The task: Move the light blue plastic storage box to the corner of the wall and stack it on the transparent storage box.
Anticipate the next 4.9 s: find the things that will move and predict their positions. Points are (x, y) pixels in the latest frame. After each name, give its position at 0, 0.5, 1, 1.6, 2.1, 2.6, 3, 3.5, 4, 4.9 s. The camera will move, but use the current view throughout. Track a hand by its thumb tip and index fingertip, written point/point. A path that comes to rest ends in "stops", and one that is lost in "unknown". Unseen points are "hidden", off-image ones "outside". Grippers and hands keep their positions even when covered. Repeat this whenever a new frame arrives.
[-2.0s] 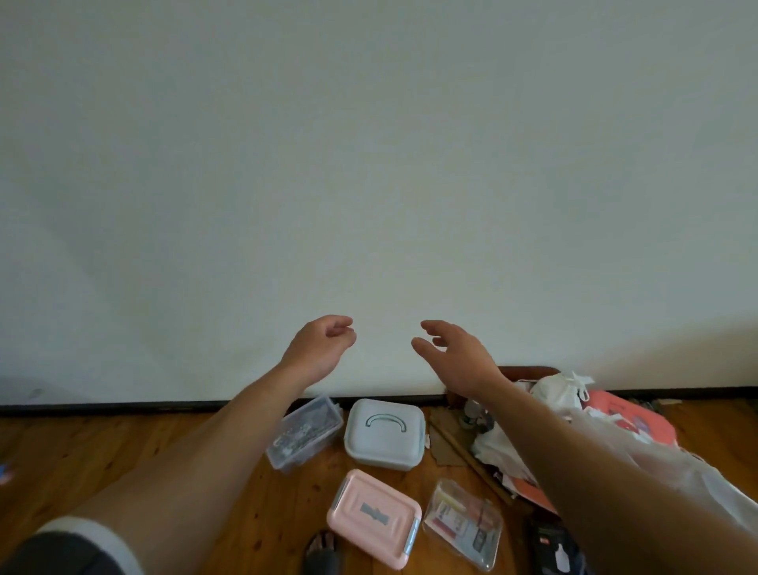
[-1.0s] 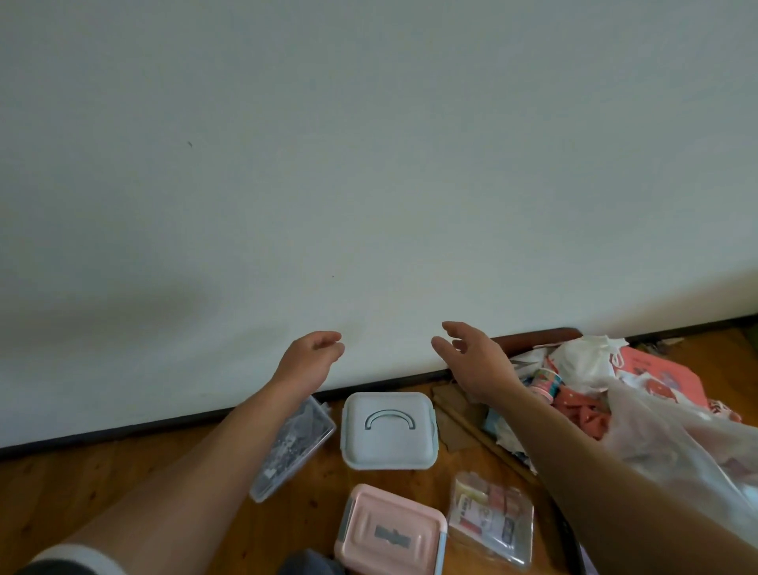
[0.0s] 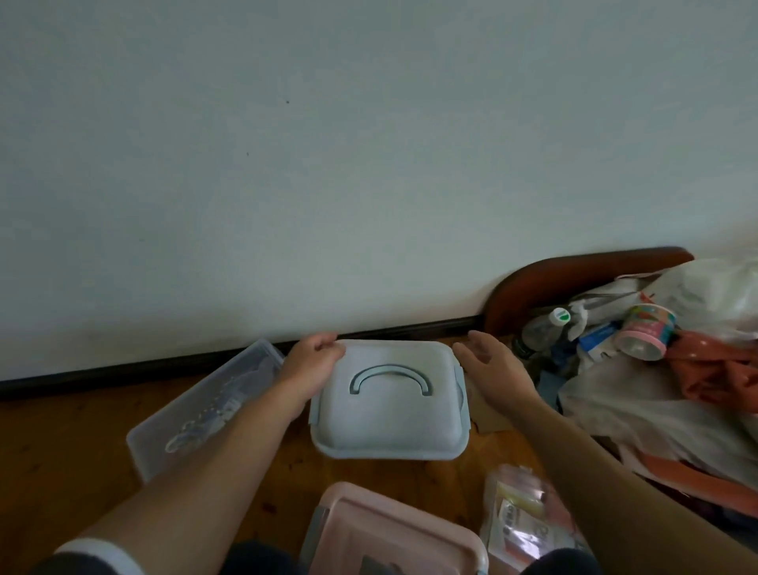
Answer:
light blue storage box with handle: (390, 398) (390, 401) (389, 400) (389, 398) (385, 391) (389, 384) (377, 361) (328, 253) outside hidden
left hand: (343, 346)/(338, 334) (347, 372)/(323, 356) (356, 389)/(324, 361) (354, 393)/(320, 359) (347, 386)/(312, 352) (347, 380)/(316, 345) (322, 356)/(283, 318) (203, 221)/(158, 191) unknown
right hand: (453, 342)/(469, 328) (445, 373)/(466, 362) (424, 393)/(462, 374) (424, 399)/(459, 371) (421, 389)/(452, 362) (429, 384)/(462, 360) (427, 358)/(467, 330) (423, 222)/(487, 200) unknown

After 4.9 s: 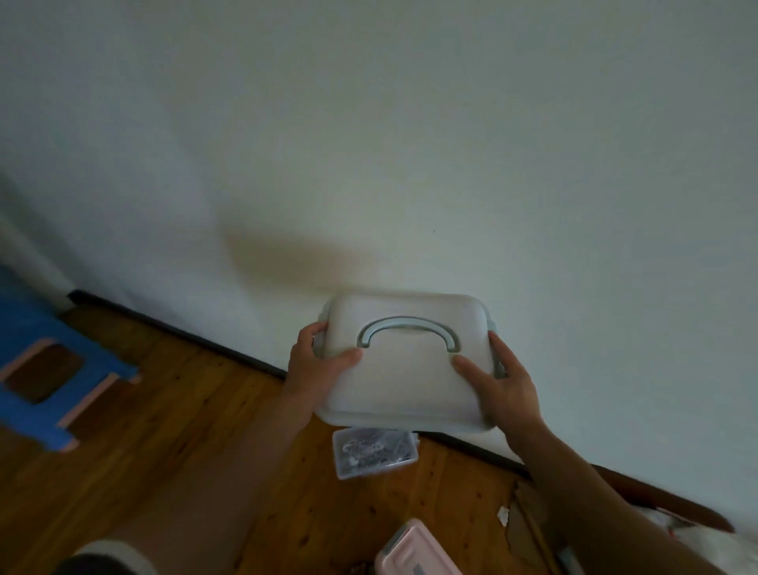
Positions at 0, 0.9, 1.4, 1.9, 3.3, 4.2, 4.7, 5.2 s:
light blue storage box with handle: (406, 362) (132, 571) outside hidden hidden hidden hidden hidden
left hand: (357, 349)/(328, 323) outside unknown
right hand: (457, 357)/(491, 330) (205, 498)/(240, 410) outside unknown

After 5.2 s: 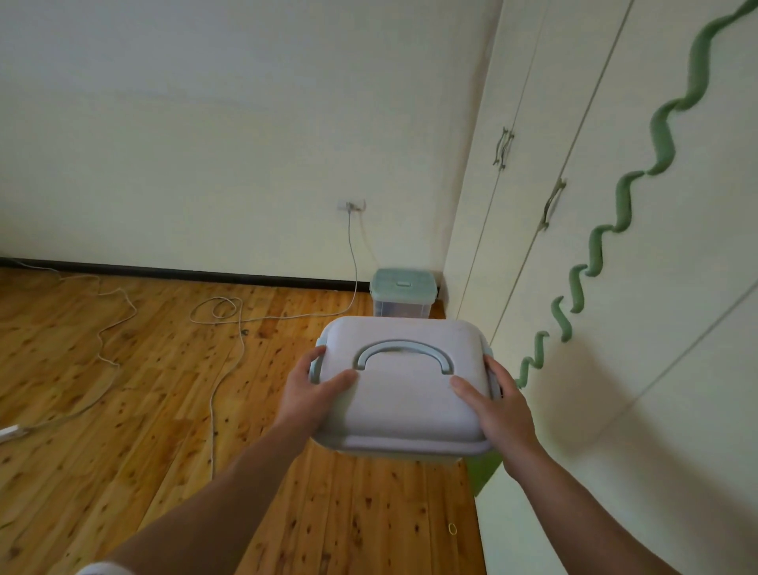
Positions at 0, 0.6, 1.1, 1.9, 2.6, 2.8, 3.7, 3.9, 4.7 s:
light blue storage box with handle: (404, 385) (418, 313) (405, 250) (419, 212) (418, 198) (412, 192) (405, 224) (405, 235) (407, 260)
left hand: (354, 368)/(326, 344) (381, 298)/(358, 283) (373, 232)/(358, 224) (396, 198)/(384, 193) (398, 186)/(387, 183) (393, 180)/(383, 178) (389, 213)/(381, 210) (390, 226)/(382, 223) (393, 250)/(386, 247)
right hand: (455, 376)/(483, 353) (460, 300)/(479, 287) (435, 236)/(455, 231) (443, 199)/(458, 199) (437, 184)/(450, 184) (429, 180)/(443, 180) (420, 214)/(431, 213) (420, 226)/(430, 225) (420, 252)/(430, 250)

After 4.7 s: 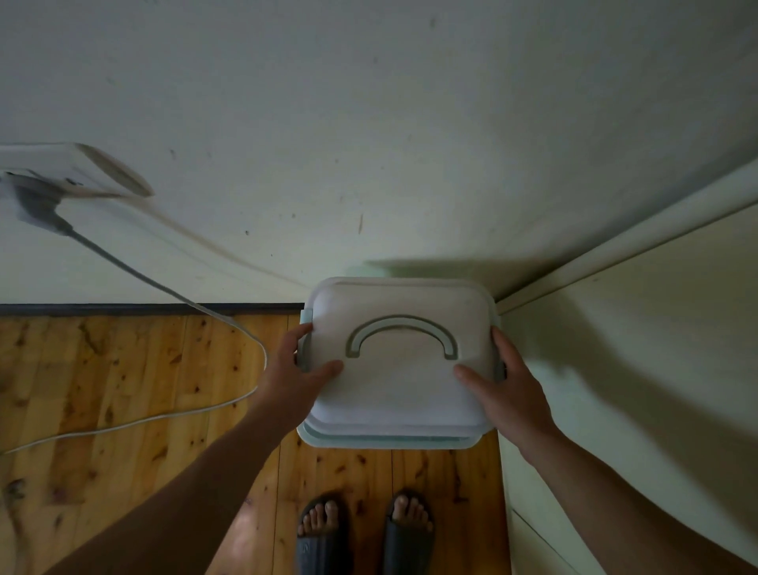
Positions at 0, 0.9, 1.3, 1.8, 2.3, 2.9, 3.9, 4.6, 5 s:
light blue storage box with handle: (400, 356) (396, 360) (401, 372) stops
left hand: (341, 359)/(316, 321) (337, 360)/(311, 328) (329, 352)/(304, 318) (299, 322)/(275, 282) (239, 256)/(216, 194) unknown
right hand: (456, 365)/(494, 323) (452, 364)/(488, 324) (461, 356)/(491, 324) (462, 338)/(497, 301) (470, 312)/(530, 247) unknown

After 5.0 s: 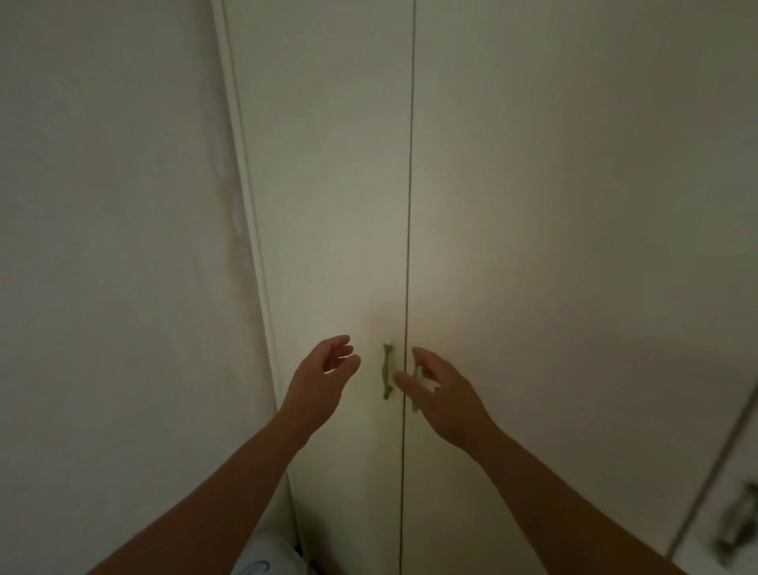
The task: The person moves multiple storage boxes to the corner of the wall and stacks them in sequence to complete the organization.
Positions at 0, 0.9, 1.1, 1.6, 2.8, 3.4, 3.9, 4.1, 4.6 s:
left hand: (356, 356)/(352, 336) outside outside unknown
right hand: (396, 370)/(412, 345) outside outside unknown

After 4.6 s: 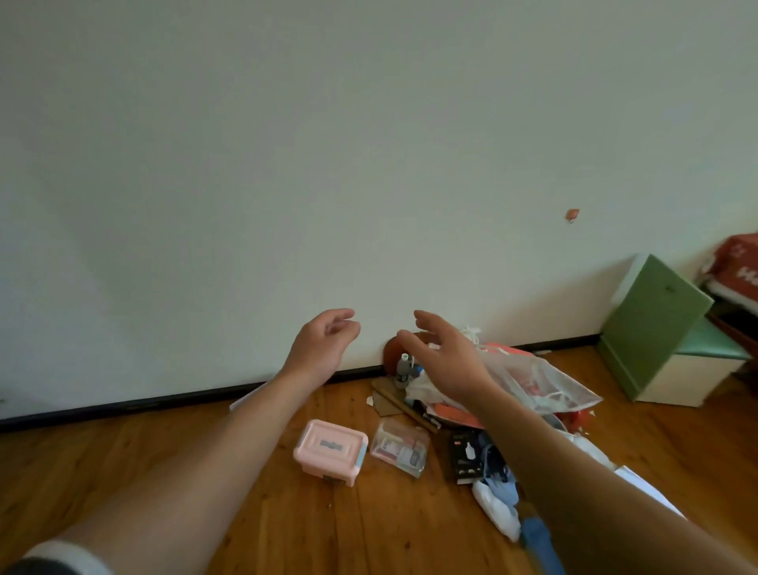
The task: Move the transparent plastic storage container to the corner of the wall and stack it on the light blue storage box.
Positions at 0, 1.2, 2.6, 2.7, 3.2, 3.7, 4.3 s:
left hand: (357, 321)/(357, 312) (440, 271)/(438, 268) (412, 361)/(413, 359) (411, 369)/(412, 366) (399, 394)/(398, 393) (394, 410)/(382, 409) (396, 424)/(390, 424)
right hand: (400, 328)/(414, 308) (470, 268)/(477, 264) (429, 366)/(439, 362) (428, 373)/(437, 370) (419, 402)/(429, 400) (418, 422)/(433, 427) (410, 433)/(421, 449)

